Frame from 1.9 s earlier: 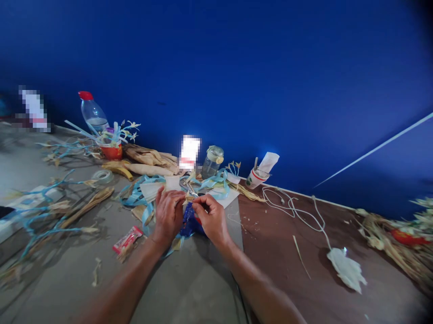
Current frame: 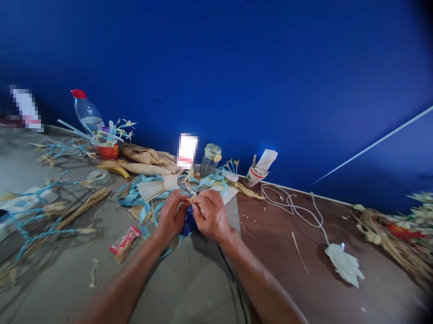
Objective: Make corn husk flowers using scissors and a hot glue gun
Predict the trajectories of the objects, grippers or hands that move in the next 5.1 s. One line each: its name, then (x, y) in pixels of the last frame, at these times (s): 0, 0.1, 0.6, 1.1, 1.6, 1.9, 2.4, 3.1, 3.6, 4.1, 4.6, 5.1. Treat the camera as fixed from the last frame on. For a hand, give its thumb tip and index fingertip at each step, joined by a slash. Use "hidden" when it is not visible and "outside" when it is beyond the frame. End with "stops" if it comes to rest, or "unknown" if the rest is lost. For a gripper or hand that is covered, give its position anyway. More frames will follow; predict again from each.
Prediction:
small corn husk flower: (190, 201) (190, 201) (184, 195) (185, 199) (187, 204) (188, 202) (188, 202) (190, 203) (186, 199) (181, 195) (189, 197) (194, 201)
left hand: (187, 203)/(190, 202) (187, 202)/(189, 202) (183, 195)/(184, 198) (189, 201)/(186, 200) (189, 207)/(188, 198) (190, 203)/(188, 200) (192, 204)/(190, 202) (196, 206)/(192, 202) (188, 201)/(185, 197) (184, 198)/(181, 197) (190, 201)/(190, 197) (198, 204)/(196, 204)
right hand: (197, 204)/(191, 205) (197, 204)/(192, 206) (217, 192)/(210, 193) (192, 206)/(189, 202) (191, 205)/(191, 210) (193, 204)/(193, 207) (194, 203)/(193, 206) (199, 198)/(199, 203) (199, 196)/(202, 203) (201, 195)/(205, 204) (199, 196)/(195, 195) (197, 197)/(198, 200)

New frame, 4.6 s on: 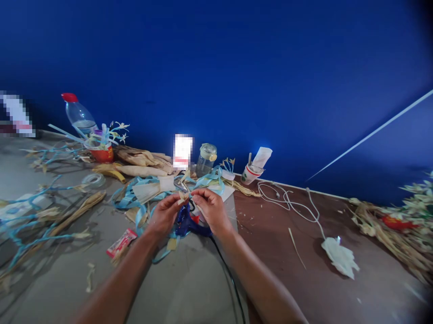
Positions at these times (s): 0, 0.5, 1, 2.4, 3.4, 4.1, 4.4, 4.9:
left hand: (186, 202)/(185, 198) (193, 204)/(191, 204) (185, 201)/(182, 197) (189, 203)/(187, 202) stops
right hand: (194, 196)/(191, 196) (192, 197)/(193, 200) (190, 198)/(192, 200) (190, 197)/(193, 200) (190, 199)/(191, 200) (191, 199)/(193, 199) (190, 200)/(193, 202) (190, 201)/(194, 204)

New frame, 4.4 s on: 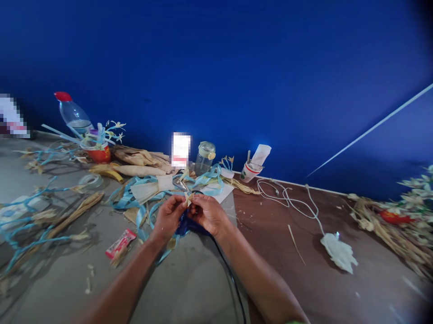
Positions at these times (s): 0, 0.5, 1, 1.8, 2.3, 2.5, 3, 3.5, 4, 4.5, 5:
left hand: (190, 202)/(187, 203) (188, 203)/(186, 203) (184, 198)/(179, 198) (187, 202)/(184, 196) (187, 204)/(185, 202) (186, 203)/(183, 201) (186, 204)/(181, 201) (188, 205)/(186, 202) (189, 210)/(188, 207) (186, 212)/(185, 209) (184, 208)/(184, 206)

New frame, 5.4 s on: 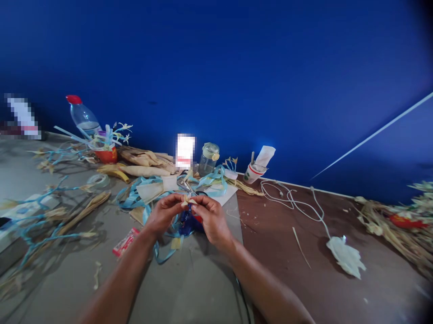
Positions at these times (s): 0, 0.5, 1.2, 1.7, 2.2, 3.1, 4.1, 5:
small corn husk flower: (186, 202) (181, 195) (174, 189) (175, 187) (175, 189) (177, 191) (176, 191) (173, 189)
blue hot glue gun: (191, 224) (191, 224) (193, 210) (208, 195) (208, 196) (207, 198) (205, 198) (211, 197)
left hand: (187, 205)/(187, 202) (182, 198)/(182, 195) (176, 192)/(173, 189) stops
right hand: (192, 207)/(189, 204) (197, 215)/(199, 213) (199, 218)/(198, 212) (218, 197)/(203, 200) (218, 199)/(203, 206) (215, 203)/(204, 209) (213, 204)/(204, 211) (211, 209)/(210, 208)

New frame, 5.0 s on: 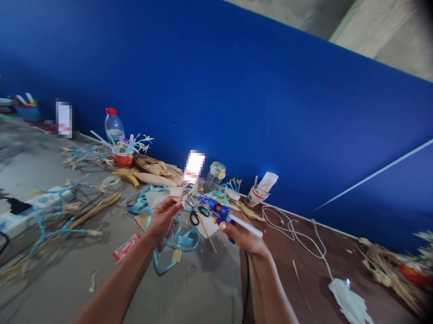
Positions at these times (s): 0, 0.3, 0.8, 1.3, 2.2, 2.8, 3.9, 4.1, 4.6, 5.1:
small corn husk flower: (181, 200) (180, 201) (179, 202) (188, 210) (189, 208) (193, 211) (196, 216) (195, 215) (189, 208) (183, 201)
blue hot glue gun: (219, 212) (191, 232) (185, 236) (192, 238) stops
left hand: (181, 203)/(181, 202) (180, 203)/(178, 202) (180, 206)/(178, 204) (189, 213)/(187, 208) (188, 210)/(186, 206) (192, 215)/(189, 213) (194, 219)/(194, 218) (193, 217)/(192, 215) (190, 212)/(188, 208) (183, 205)/(182, 204)
right hand: (217, 224)/(215, 223) (193, 246)/(196, 231) (191, 253)/(193, 237) (193, 222)/(188, 209) (194, 222)/(189, 208) (196, 218)/(195, 211) (208, 208)/(201, 211) (210, 205)/(202, 211) (211, 213)/(212, 208) (205, 210)/(205, 219)

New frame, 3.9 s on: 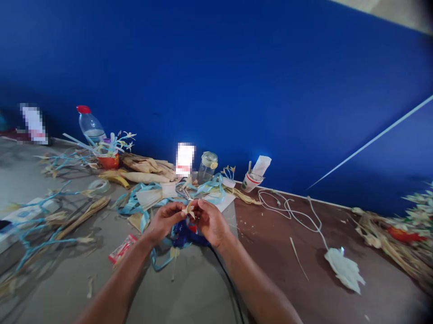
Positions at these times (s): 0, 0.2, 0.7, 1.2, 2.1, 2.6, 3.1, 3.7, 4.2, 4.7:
small corn husk flower: (189, 211) (188, 209) (181, 203) (174, 197) (169, 195) (171, 195) (170, 196) (162, 192) (161, 191) (165, 193)
blue hot glue gun: (184, 234) (184, 234) (184, 234) (184, 234) (186, 224) (220, 206) (223, 216) stops
left hand: (186, 213)/(187, 212) (185, 211)/(185, 210) (182, 207)/(181, 203) (175, 200)/(174, 199) (170, 197)/(170, 198) (170, 198)/(170, 198) (169, 198)/(169, 198) (165, 194)/(163, 196) (163, 195)/(161, 195) (166, 196)/(165, 196)
right hand: (199, 201)/(193, 204) (201, 198)/(195, 204) (204, 205)/(205, 200) (197, 203)/(198, 212) (196, 235)/(191, 223) (223, 218)/(224, 209) (228, 226)/(229, 218) (189, 218)/(189, 222) (179, 219)/(172, 216) (177, 253)/(174, 251)

